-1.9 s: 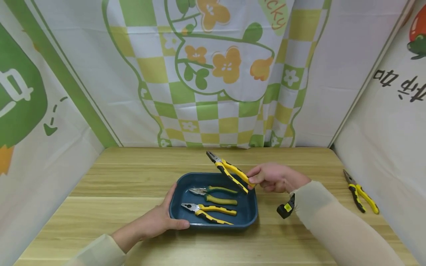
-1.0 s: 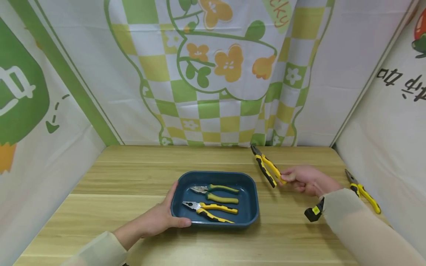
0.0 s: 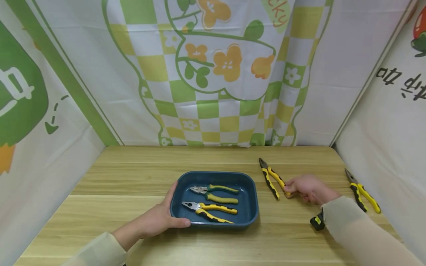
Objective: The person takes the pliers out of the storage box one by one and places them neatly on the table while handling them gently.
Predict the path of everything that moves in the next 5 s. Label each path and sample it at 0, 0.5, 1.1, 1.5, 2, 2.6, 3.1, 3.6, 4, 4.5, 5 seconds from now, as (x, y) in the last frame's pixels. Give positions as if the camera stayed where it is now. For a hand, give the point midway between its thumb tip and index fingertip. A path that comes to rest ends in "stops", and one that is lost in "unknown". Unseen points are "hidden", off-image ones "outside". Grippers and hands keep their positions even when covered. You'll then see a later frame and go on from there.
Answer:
yellow and black combination pliers: (272, 177) (272, 178) (268, 179) (271, 178) (303, 183) (331, 186) (341, 188) (342, 189) stops
right hand: (276, 186) (276, 190) (259, 179) (260, 181) (290, 184) (319, 188) (328, 191) (329, 190) (309, 172) (263, 160) (221, 183)

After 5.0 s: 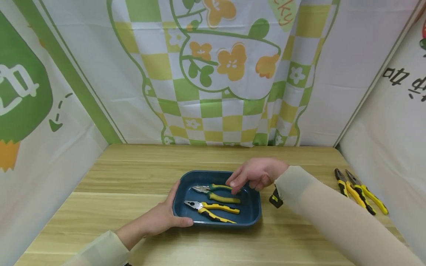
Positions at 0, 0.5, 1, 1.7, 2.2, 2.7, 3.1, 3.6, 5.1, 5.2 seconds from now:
yellow and black combination pliers: (210, 209) (210, 209) (210, 209) (209, 211) (208, 211) (208, 211) (211, 210) (212, 204) (228, 172) (232, 171)
right hand: (224, 183) (219, 196) (215, 198) (215, 197) (216, 203) (218, 208) (220, 206) (222, 202) (232, 184) (235, 183)

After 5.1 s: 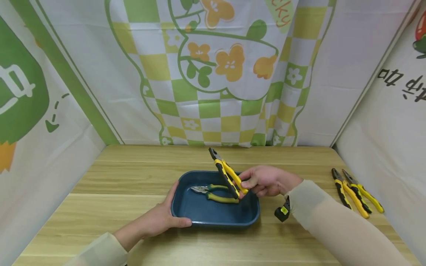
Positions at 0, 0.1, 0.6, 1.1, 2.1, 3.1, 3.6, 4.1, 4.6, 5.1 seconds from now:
yellow and black combination pliers: (227, 172) (230, 171) (262, 167) (279, 177) (282, 184) (282, 185) (281, 185) (300, 188) (316, 189) (324, 190)
right hand: (231, 184) (234, 183) (260, 179) (277, 187) (284, 196) (281, 194) (276, 198) (293, 200) (310, 203) (315, 201)

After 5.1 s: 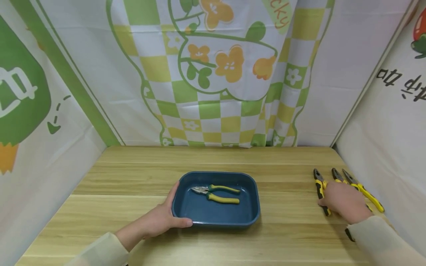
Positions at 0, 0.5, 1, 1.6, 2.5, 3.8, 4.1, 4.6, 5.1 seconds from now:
green and yellow pliers: (215, 193) (215, 193) (215, 193) (215, 193) (215, 193) (206, 204) stops

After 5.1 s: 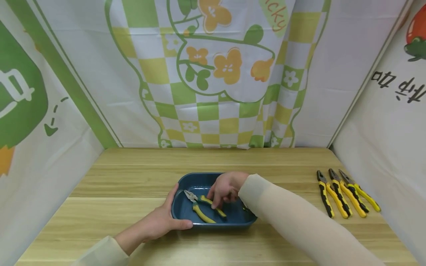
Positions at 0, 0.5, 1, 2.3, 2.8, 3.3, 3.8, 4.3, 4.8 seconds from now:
green and yellow pliers: (204, 205) (204, 205) (207, 195) (252, 180) (284, 177) (301, 190) (302, 193) (300, 192) (301, 188)
dark blue storage box: (215, 200) (215, 200) (215, 200) (225, 202) stops
left hand: (179, 200) (179, 200) (180, 200) (188, 203) (188, 203) unknown
right hand: (204, 203) (205, 203) (208, 194) (251, 181) (280, 181) (299, 195) (304, 195) (290, 189) (288, 196)

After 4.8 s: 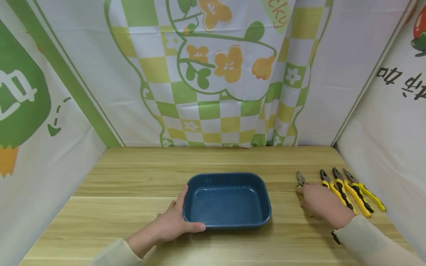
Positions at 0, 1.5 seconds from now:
right hand: (290, 196) (282, 183)

